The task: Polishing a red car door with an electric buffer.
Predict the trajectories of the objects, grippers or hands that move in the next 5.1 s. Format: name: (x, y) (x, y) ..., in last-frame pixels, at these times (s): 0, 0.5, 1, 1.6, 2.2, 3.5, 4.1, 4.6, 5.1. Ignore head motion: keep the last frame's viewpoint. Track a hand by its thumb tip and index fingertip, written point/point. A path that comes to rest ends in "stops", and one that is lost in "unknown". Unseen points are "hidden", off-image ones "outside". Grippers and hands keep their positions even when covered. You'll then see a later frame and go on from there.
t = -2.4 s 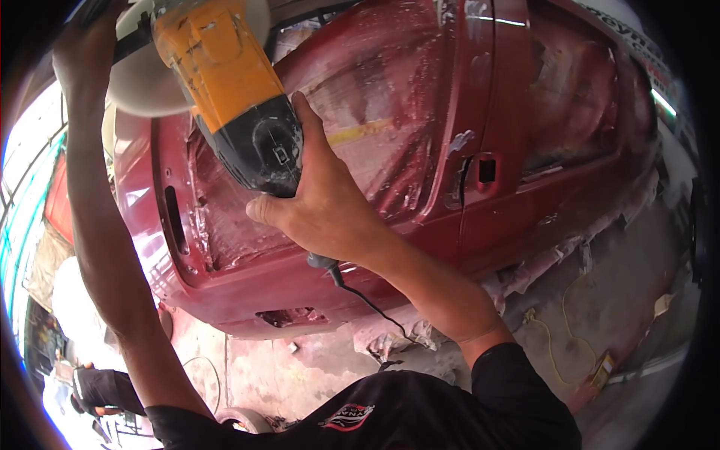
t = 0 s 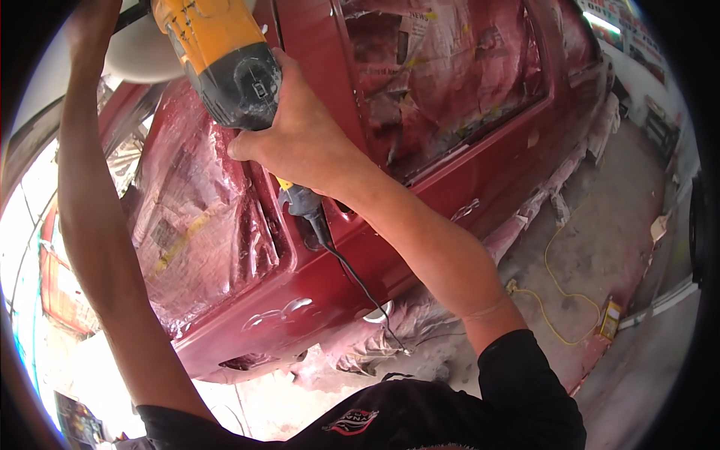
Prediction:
orange and black electric buffer: (208, 34) (306, 17) (213, 44) (113, 135) (50, 226) (142, 156) (74, 256) (85, 224) (119, 133)
right hand: (243, 141)/(281, 54) (302, 59)/(303, 21) (153, 71)/(160, 65) (71, 186)/(75, 177) (88, 271)/(85, 241) (192, 233)/(199, 140) (140, 302)/(121, 241) (145, 293)/(137, 217) (167, 233)/(177, 148)

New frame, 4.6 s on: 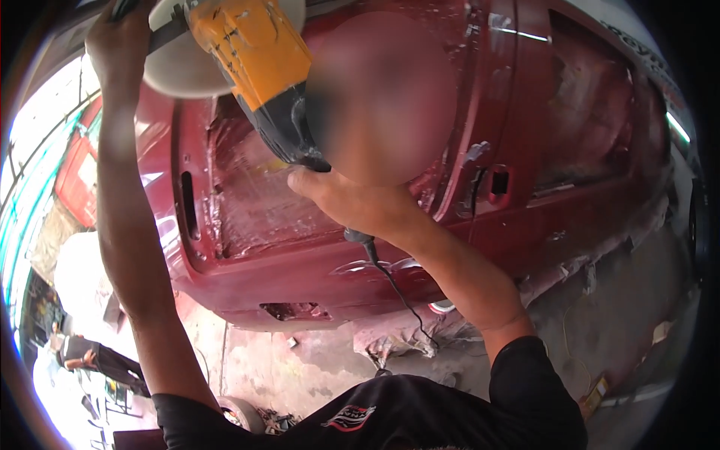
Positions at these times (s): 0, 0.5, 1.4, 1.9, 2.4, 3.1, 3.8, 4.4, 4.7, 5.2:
orange and black electric buffer: (248, 51) outside (533, 24) (591, 73) (579, 165) (594, 104) (597, 136) (602, 63) (599, 137) (582, 172)
right hand: (297, 172)/(337, 83) (408, 116)/(453, 54) (539, 99)/(550, 62) (594, 143)/(593, 106) (579, 269)/(600, 216) (600, 221)/(609, 171) (613, 256)/(623, 198) (631, 172)/(630, 127) (613, 249)/(624, 192) (598, 284)/(613, 225)

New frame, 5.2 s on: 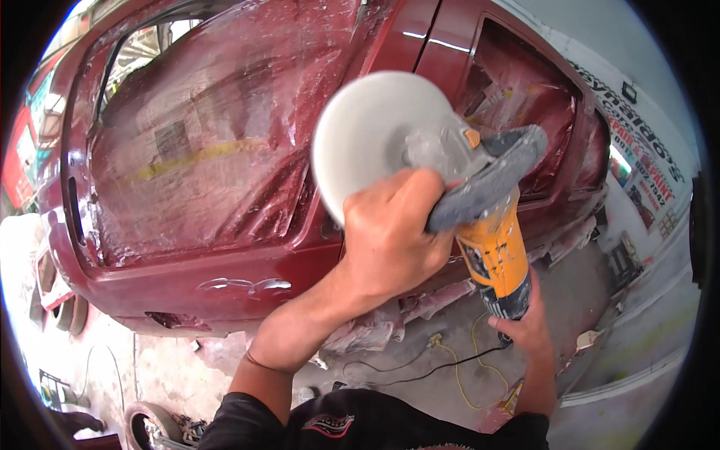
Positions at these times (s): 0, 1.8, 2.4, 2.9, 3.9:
orange and black electric buffer: (478, 202) (409, 213) (313, 264) (357, 212) (342, 252)
left hand: (443, 199)/(434, 197) (436, 102)/(438, 82) (292, 277)/(265, 285) (345, 176)/(317, 185) (323, 258)/(307, 275)
right hand: (493, 321)/(519, 258) (382, 299)/(416, 249) (294, 358)/(337, 318) (306, 334)/(356, 284) (323, 352)/(360, 307)

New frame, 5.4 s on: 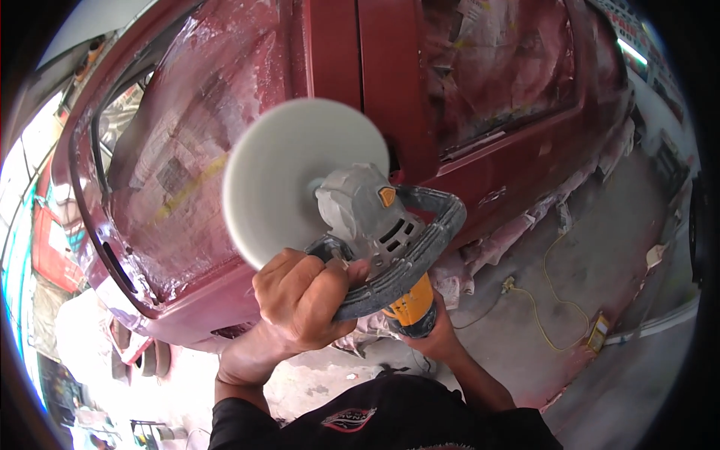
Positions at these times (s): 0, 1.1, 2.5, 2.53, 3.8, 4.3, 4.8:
orange and black electric buffer: (377, 236) (409, 118) outside outside (467, 145) (417, 118) (378, 63)
left hand: (360, 264)/(338, 275) (340, 60)/(325, 62) outside outside (409, 166)/(386, 184) (348, 85)/(336, 82) outside
right hand: (399, 334)/(421, 280) (437, 291)/(468, 215) (568, 162)/(568, 87) (568, 150)/(565, 77) (537, 279)/(555, 203) (446, 278)/(476, 205) (413, 227)/(438, 141)

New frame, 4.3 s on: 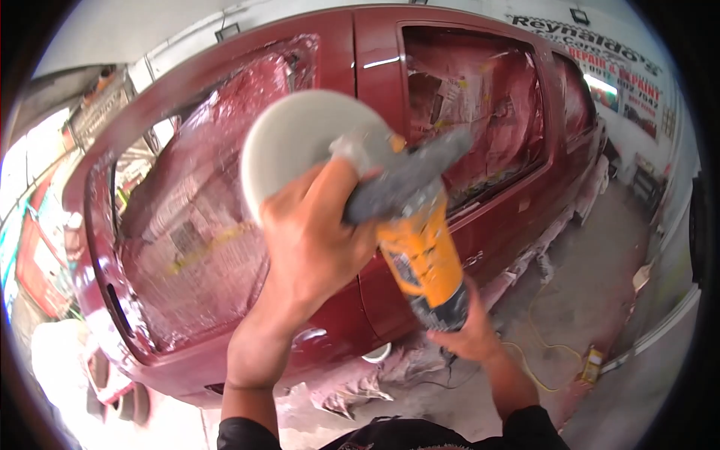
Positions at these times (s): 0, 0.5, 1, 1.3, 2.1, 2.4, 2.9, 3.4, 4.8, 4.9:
orange and black electric buffer: (403, 208) (376, 168) (383, 251) (355, 297) (343, 317) (344, 292) (324, 324) (290, 347) (308, 327) (309, 328)
left hand: (357, 192)/(349, 191) (333, 57)/(329, 31) (349, 198)/(341, 196) (332, 288)/(309, 296) (317, 325)/(300, 335) (322, 285)/(294, 299) (284, 316)/(275, 320) (285, 393)/(262, 392) (318, 367)/(290, 374) (320, 367)/(292, 375)
right hand: (430, 335)/(453, 272) (400, 294)/(419, 222) (388, 345)/(413, 295) (351, 385)/(385, 343) (338, 408)/(370, 367) (343, 394)/(375, 347) (314, 403)/(353, 367) (289, 413)/(318, 379) (277, 397)/(306, 371) (277, 397)/(307, 370)

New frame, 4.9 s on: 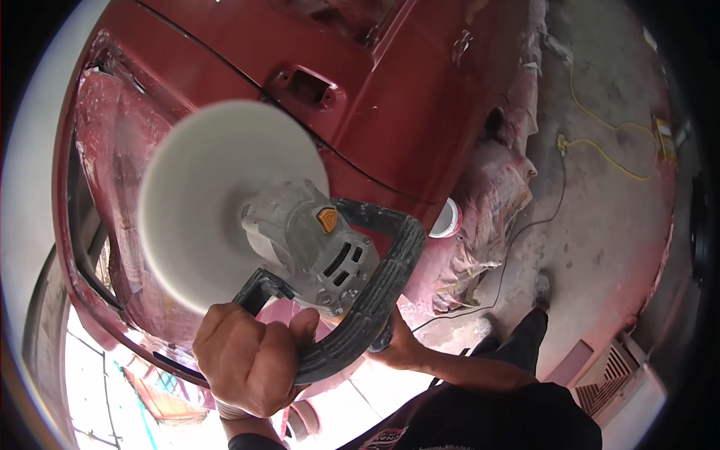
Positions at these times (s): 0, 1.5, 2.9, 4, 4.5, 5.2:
orange and black electric buffer: (313, 250) (300, 274) (422, 288) (425, 241) (387, 200) (281, 48)
left hand: (310, 305)/(276, 339) (299, 334)/(273, 364) (411, 350)/(384, 364) (421, 298)/(394, 316) (373, 261)/(339, 289) (155, 68)/(124, 80)
right hand: (355, 349)/(369, 297) (349, 360)/(359, 304) (498, 357)/(501, 295) (535, 311)/(524, 239) (511, 292)/(499, 217) (486, 202)/(465, 94)

